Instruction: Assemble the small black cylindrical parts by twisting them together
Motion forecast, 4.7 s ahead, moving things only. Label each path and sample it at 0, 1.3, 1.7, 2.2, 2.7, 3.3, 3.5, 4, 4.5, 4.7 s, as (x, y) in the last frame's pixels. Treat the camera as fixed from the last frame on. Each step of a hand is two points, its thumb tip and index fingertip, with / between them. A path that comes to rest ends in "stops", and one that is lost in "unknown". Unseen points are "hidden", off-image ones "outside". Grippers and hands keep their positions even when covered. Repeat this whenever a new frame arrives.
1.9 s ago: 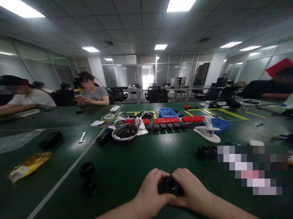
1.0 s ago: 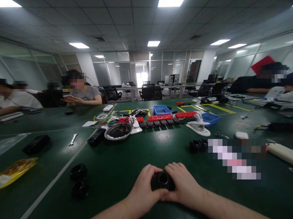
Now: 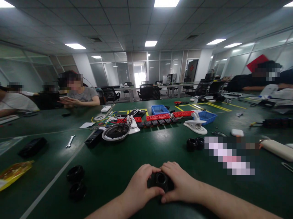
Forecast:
right hand: (162, 205)/(161, 178) (160, 199)/(165, 181) (166, 200)/(164, 182) (166, 200)/(160, 180) (161, 207)/(162, 179) (162, 197)/(163, 180) (166, 200)/(160, 180) (159, 199)/(161, 177) (160, 191)/(165, 180) (162, 197)/(160, 176)

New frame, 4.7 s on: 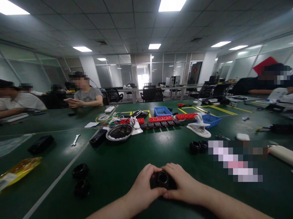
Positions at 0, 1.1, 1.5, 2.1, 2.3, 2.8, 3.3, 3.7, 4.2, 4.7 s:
left hand: (164, 192)/(162, 175) (164, 191)/(162, 176) (162, 193)/(162, 178) (162, 193)/(164, 177) (163, 192)/(161, 178) (166, 193)/(161, 166) (162, 186)/(163, 167) (164, 190)/(166, 174) (162, 191)/(163, 176) (166, 197)/(166, 179)
right hand: (164, 199)/(162, 178) (164, 195)/(166, 180) (168, 198)/(166, 182) (168, 197)/(164, 181) (164, 198)/(167, 181) (168, 201)/(159, 173) (162, 192)/(166, 179) (172, 194)/(165, 179) (162, 204)/(160, 177) (169, 200)/(162, 187)

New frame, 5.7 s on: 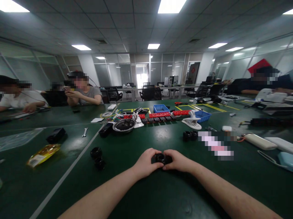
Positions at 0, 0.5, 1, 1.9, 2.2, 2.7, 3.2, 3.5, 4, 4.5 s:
left hand: (162, 165)/(163, 156) (162, 165)/(162, 154) (161, 163)/(159, 153) (162, 166)/(161, 155) (163, 166)/(162, 154) (162, 166)/(162, 155) (162, 165)/(159, 155) (163, 166)/(160, 149) (163, 163)/(160, 156) (164, 167)/(163, 156)
right hand: (163, 169)/(164, 161) (165, 171)/(161, 160) (159, 164)/(163, 159) (160, 170)/(160, 157) (165, 169)/(163, 161) (163, 173)/(160, 158) (160, 167)/(164, 159) (162, 170)/(163, 159) (161, 168)/(165, 160) (165, 170)/(163, 161)

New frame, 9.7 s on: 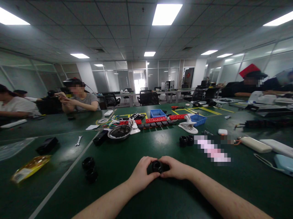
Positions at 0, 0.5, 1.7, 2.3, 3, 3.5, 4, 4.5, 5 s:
left hand: (158, 174)/(158, 162) (158, 174)/(155, 164) (157, 172)/(158, 159) (158, 173)/(154, 157) (157, 168)/(154, 159) (159, 173)/(159, 162) (158, 172)/(157, 162) (157, 170)/(155, 161) (157, 175)/(159, 163)
right hand: (161, 178)/(158, 169) (155, 178)/(159, 167) (162, 176)/(158, 169) (156, 179)/(156, 164) (154, 174)/(159, 167) (160, 177)/(160, 168) (157, 180)/(155, 166) (155, 173)/(159, 168) (162, 179)/(159, 170)

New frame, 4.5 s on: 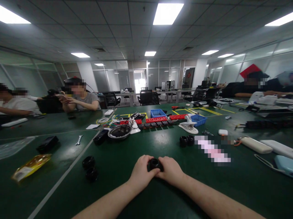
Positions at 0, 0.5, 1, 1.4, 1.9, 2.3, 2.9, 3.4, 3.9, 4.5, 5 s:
right hand: (155, 173)/(160, 168) (162, 179)/(160, 170) (156, 179)/(157, 165) (160, 176)/(161, 170) (159, 180)/(156, 167) (154, 172)/(159, 165) (159, 174)/(159, 167) (158, 175)/(156, 165) (154, 174)/(157, 164) (156, 174)/(158, 165) (159, 175)/(157, 167)

